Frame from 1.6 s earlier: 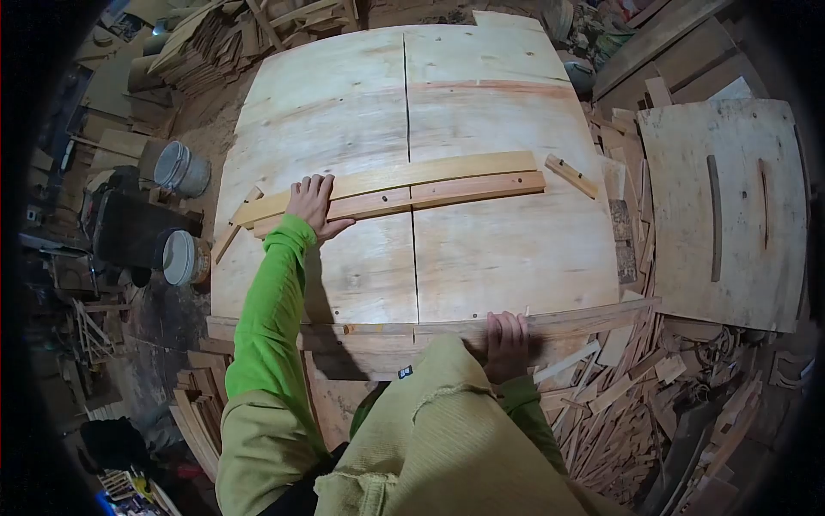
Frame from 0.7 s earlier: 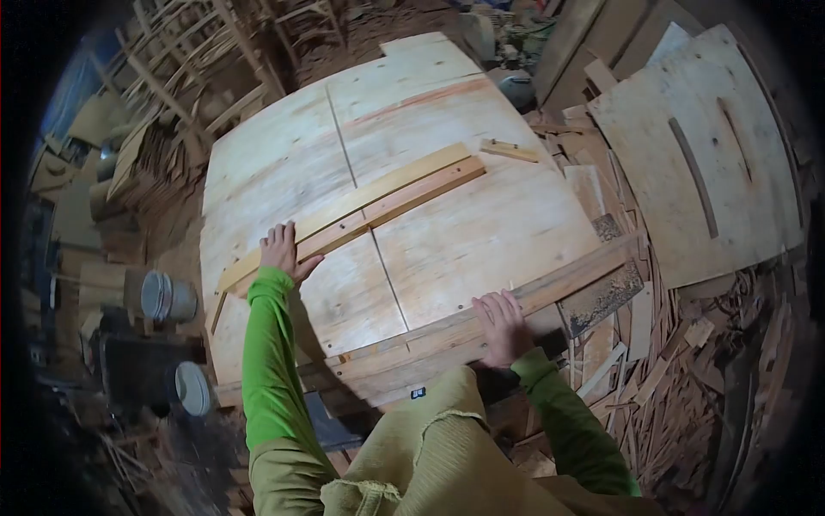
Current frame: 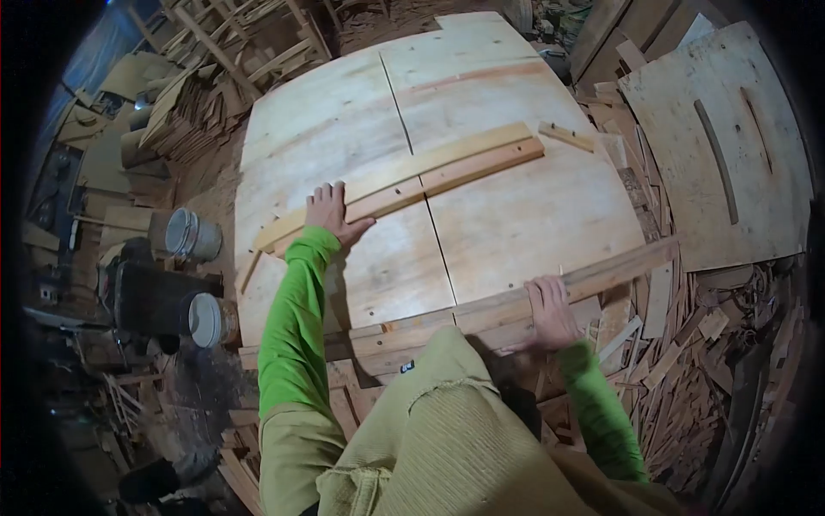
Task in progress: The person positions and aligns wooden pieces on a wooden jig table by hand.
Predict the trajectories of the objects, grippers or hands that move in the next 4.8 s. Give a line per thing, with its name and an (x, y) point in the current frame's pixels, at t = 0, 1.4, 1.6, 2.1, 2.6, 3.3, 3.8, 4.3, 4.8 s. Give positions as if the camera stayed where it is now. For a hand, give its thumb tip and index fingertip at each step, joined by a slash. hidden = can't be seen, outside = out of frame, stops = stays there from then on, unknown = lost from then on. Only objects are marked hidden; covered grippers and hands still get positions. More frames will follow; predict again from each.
large plywood sled jig: (411, 151) (427, 221) (427, 220) (425, 216) (410, 158) (389, 85) (411, 164) (422, 201) (422, 201)
long yellow wooden plank: (396, 172) (423, 243) (422, 242) (423, 245) (407, 185) (382, 103) (407, 189) (419, 226) (419, 229)
left hand: (370, 221)/(340, 185) (384, 305)/(340, 271) (383, 303)/(341, 265) (376, 300)/(342, 260) (365, 238)/(333, 202) (351, 145)/(325, 121) (367, 241)/(336, 210) (375, 285)/(339, 253) (375, 284)/(339, 252)
right hand: (506, 347)/(528, 282) (519, 409)/(539, 363) (520, 408)/(539, 361) (523, 397)/(540, 361) (502, 355)/(525, 294) (472, 231)/(485, 173) (513, 344)/(527, 301) (536, 373)/(536, 347) (533, 375)/(536, 348)

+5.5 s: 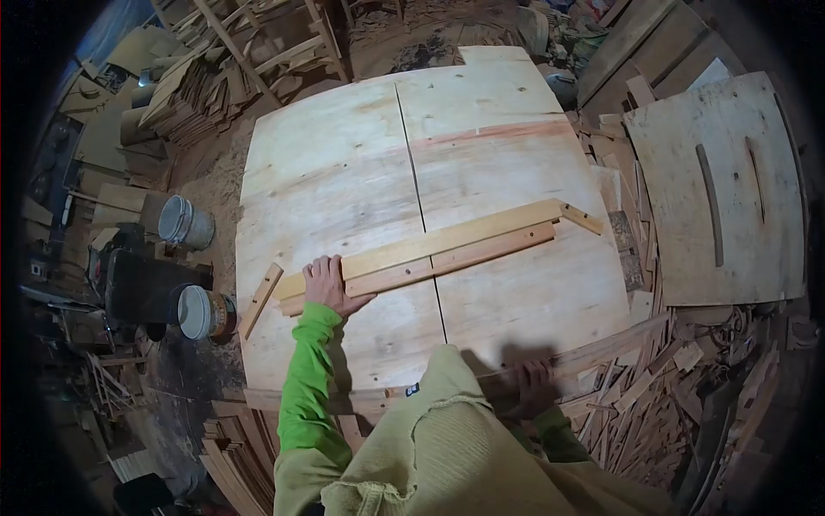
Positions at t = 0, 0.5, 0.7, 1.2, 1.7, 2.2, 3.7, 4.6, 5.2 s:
large plywood sled jig: (421, 217) (403, 124) (402, 121) (427, 246) (432, 283) (432, 276) (419, 189) (434, 289) (431, 278)
long yellow wooden plank: (418, 245) (394, 141) (391, 134) (417, 262) (424, 308) (424, 309) (404, 198) (428, 319) (431, 318)
left hand: (374, 296)/(338, 261) (356, 184)/(330, 157) (359, 178)/(329, 152) (377, 315)/(341, 284) (382, 356)/(345, 322) (381, 357)/(344, 319) (361, 252)/(332, 219) (382, 367)/(348, 337) (381, 365)/(346, 332)
right hand: (496, 410)/(518, 365) (472, 297)/(494, 241) (472, 290)/(494, 233) (504, 417)/(520, 382) (507, 440)/(523, 415) (497, 456)/(523, 414) (491, 369)/(512, 320) (502, 453)/(522, 421) (520, 436)/(524, 425)

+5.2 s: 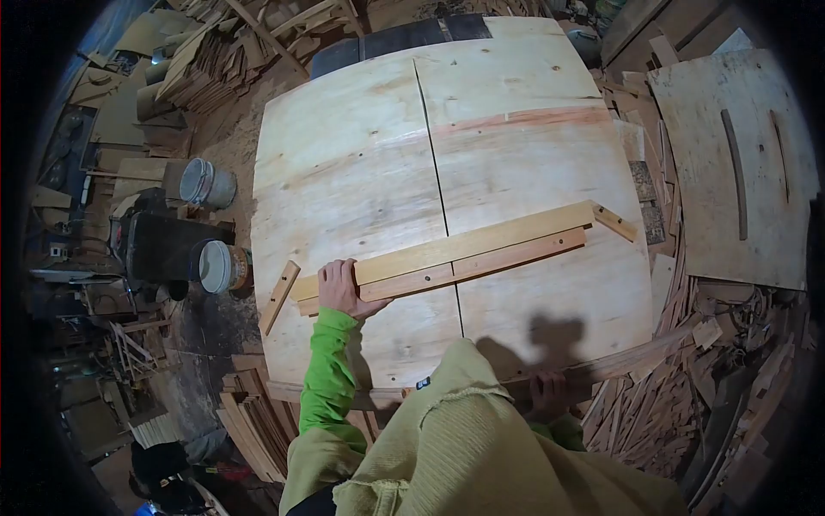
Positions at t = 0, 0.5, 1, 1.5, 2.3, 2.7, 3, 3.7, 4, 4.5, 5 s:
large plywood sled jig: (442, 209) (428, 128) (419, 68) (444, 221) (444, 234) (445, 226) (443, 209) (414, 65) (419, 72) (438, 177) (442, 223)
long yellow wooden plank: (441, 250) (423, 150) (405, 75) (437, 235) (433, 259) (438, 259) (436, 253) (406, 81) (401, 72) (432, 202) (436, 246)
left hand: (388, 298)/(354, 262) (375, 201)/(345, 169) (368, 122)/(338, 99) (387, 290)/(354, 256) (389, 308)/(353, 274) (383, 310)/(353, 269) (382, 299)/(351, 261) (362, 126)/(334, 103) (356, 121)/(329, 101) (371, 267)/(338, 230) (381, 296)/(342, 266)
right hand: (530, 386)/(534, 374) (512, 307)/(523, 273) (482, 229)/(507, 173) (515, 386)/(532, 358) (506, 416)/(530, 379) (512, 412)/(534, 380) (529, 391)/(537, 373) (486, 230)/(507, 175) (478, 226)/(503, 172) (525, 378)/(539, 343) (520, 396)/(532, 370)

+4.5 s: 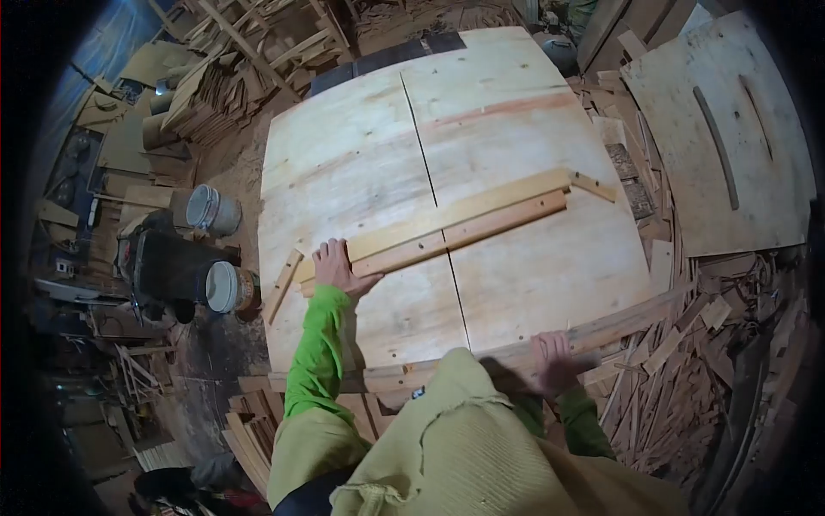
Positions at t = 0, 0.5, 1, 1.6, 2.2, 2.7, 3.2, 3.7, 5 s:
large plywood sled jig: (433, 197) (439, 239) (440, 237) (433, 197) (403, 86) (418, 138) (443, 241) (441, 239) (440, 230)
long yellow wooden plank: (429, 221) (436, 260) (437, 259) (427, 225) (399, 102) (407, 148) (437, 265) stops
left hand: (379, 282)/(347, 251) (390, 308)/(353, 282) (389, 308)/(354, 282) (379, 278)/(348, 244) (357, 148)/(332, 127) (364, 202)/(338, 179) (383, 317)/(354, 290) (387, 318)/(354, 292) (380, 309)/(351, 277)
right hand: (526, 374)/(536, 341) (523, 392)/(532, 366) (518, 397)/(532, 369) (514, 377)/(532, 335) (477, 231)/(492, 179) (494, 303)/(514, 253) (530, 388)/(533, 373) (530, 389)/(532, 373) (539, 368)/(544, 361)

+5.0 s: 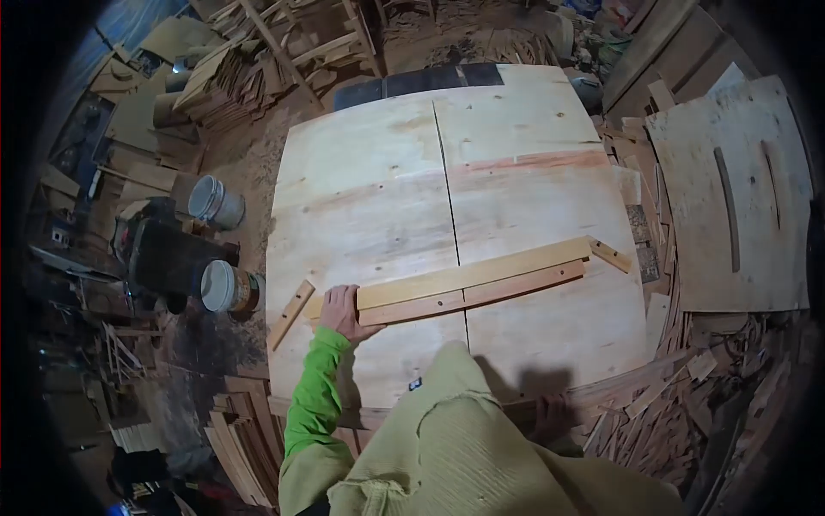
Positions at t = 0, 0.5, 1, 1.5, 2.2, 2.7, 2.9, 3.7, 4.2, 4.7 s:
large plywood sled jig: (456, 245) (441, 137) (437, 103) (457, 225) (457, 253) (459, 256) (460, 255) (458, 242) (447, 169) (435, 99)
long yellow wooden plank: (449, 279) (434, 155) (423, 110) (448, 246) (449, 282) (450, 282) (450, 281) (450, 276) (438, 193) (425, 109)
left hand: (383, 320)/(357, 282) (375, 201)/(354, 169) (373, 153)/(350, 133) (382, 295)/(353, 266) (386, 332)/(357, 296) (386, 330)/(358, 298) (386, 329)/(357, 300) (384, 324)/(356, 287) (376, 240)/(348, 205) (373, 148)/(349, 128)
right hand: (540, 397)/(546, 390) (512, 294)/(528, 260) (492, 249)/(516, 200) (529, 384)/(540, 368) (537, 408)/(539, 397) (536, 412)/(539, 399) (535, 413)/(538, 398) (541, 397)/(544, 386) (522, 339)/(534, 309) (493, 242)/(516, 194)

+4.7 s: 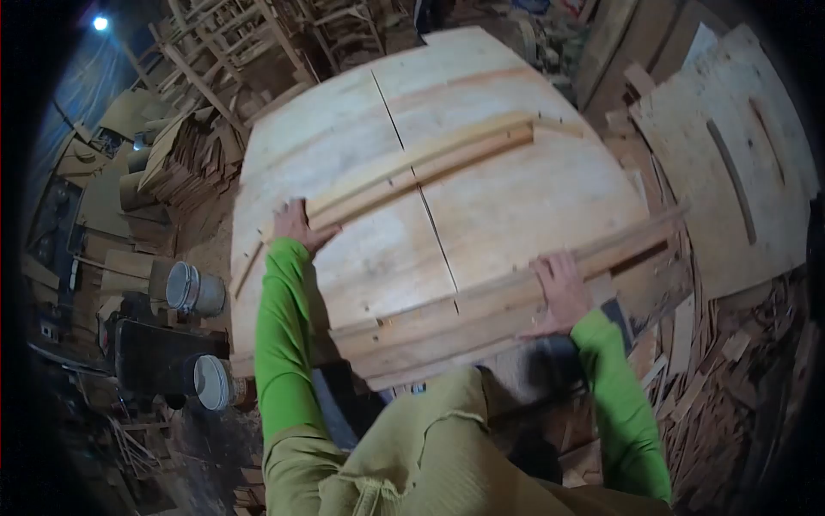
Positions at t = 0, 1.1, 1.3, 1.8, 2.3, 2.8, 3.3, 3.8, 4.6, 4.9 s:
large plywood sled jig: (404, 150) (481, 371) (481, 373) (484, 380) (481, 368) (471, 336) (432, 225) (401, 154) (467, 328) (480, 365)
long yellow wooden plank: (393, 163) (472, 400) (469, 403) (475, 399) (473, 396) (469, 391) (425, 251) (394, 171) (454, 346) (471, 395)
left hand: (338, 228)/(303, 206) (402, 464)/(353, 435) (402, 465)/(354, 437) (404, 463)/(353, 439) (397, 464)/(350, 433) (397, 454)/(347, 422) (358, 332)/(314, 293) (340, 242)/(303, 216) (384, 421)/(334, 386) (399, 465)/(351, 433)
right hand: (517, 332)/(536, 261) outside/(593, 479) outside/(593, 479) outside/(593, 479) (572, 513)/(597, 479) (592, 478)/(593, 471) (558, 410)/(569, 371) (526, 347)/(541, 274) (569, 488)/(590, 448) (579, 504)/(590, 475)

